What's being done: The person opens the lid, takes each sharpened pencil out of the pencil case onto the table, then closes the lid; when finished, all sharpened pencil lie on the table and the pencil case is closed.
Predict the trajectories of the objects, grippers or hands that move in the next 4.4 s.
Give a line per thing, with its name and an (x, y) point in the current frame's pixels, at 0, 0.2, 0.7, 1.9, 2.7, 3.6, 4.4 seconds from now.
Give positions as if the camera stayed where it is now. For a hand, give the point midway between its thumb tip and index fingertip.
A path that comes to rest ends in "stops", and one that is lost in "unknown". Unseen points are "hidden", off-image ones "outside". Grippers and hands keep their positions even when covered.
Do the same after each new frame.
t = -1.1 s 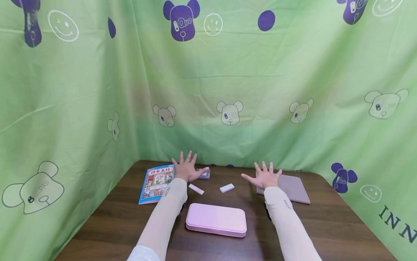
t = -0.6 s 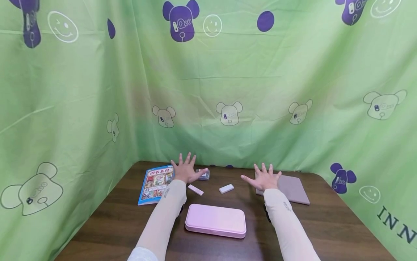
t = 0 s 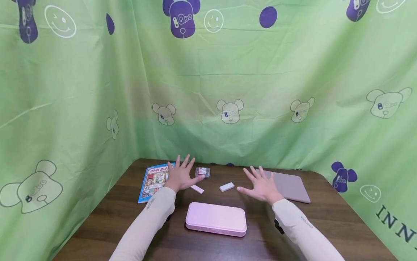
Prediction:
pink pencil case: (216, 219) (216, 219) (217, 218) (217, 218) (217, 216) (217, 210) (218, 208)
left hand: (201, 168) (203, 179) (204, 208) (201, 218) (197, 212) stops
right hand: (245, 180) (241, 192) (236, 215) (239, 222) (243, 203) (240, 186) (238, 211)

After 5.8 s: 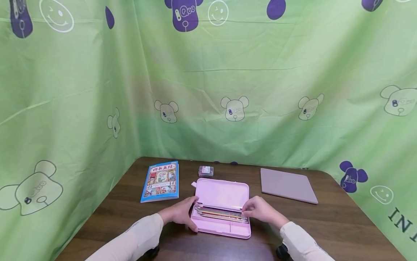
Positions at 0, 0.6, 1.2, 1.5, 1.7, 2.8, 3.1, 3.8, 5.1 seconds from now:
black pencil: (222, 209) (247, 206) (266, 208) (270, 209) (271, 213) (268, 213) stops
right hand: (246, 216) (268, 211) (288, 214) (292, 215) (293, 218) (280, 212) (269, 212) (248, 219) (250, 213)

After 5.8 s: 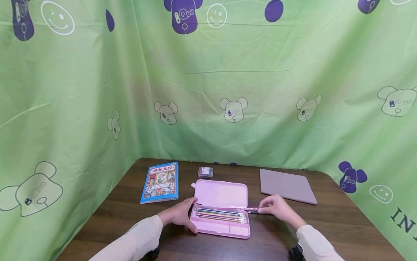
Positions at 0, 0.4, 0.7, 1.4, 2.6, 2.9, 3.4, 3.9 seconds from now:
pink pencil: (240, 208) (253, 209) (262, 212) (267, 216) stops
right hand: (263, 213) (278, 215) (289, 218) (296, 222) (280, 211) (272, 209) (257, 208) (247, 215)

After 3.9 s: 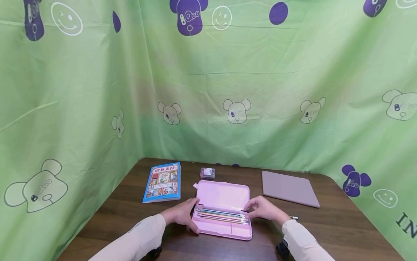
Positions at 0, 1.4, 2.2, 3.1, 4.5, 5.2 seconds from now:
red pencil: hidden (223, 215) (239, 209) (260, 211) (273, 219) (272, 220)
right hand: (249, 217) (246, 221) (263, 213) (286, 216) (299, 221) (282, 217)

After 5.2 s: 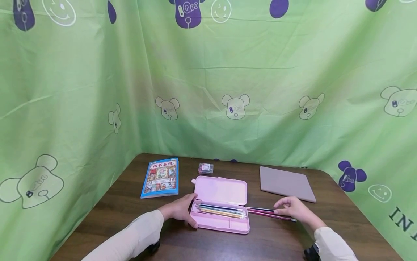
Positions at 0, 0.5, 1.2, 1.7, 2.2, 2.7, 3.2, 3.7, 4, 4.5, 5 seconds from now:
yellow pencil: (221, 212) (221, 212) (221, 212) (221, 212) (221, 213) (222, 211) (231, 208) (247, 207) (258, 208) (273, 210) (275, 214)
right hand: (279, 212) (260, 211) (244, 216) (243, 218) (244, 219) (244, 216) (254, 215) (269, 215) (279, 216) (296, 221) (299, 225)

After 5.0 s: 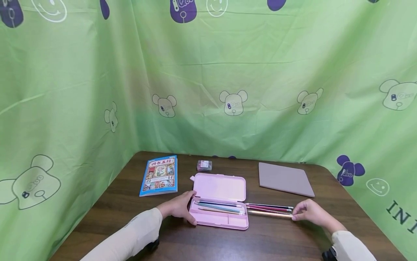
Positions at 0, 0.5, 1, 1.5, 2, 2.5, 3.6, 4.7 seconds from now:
teal pencil: hidden hidden hidden (220, 206) (220, 206) (220, 206) (219, 206) (242, 201)
right hand: (297, 221) (295, 218) (280, 213) (258, 211) (245, 212) (242, 214) (243, 214) (267, 206)

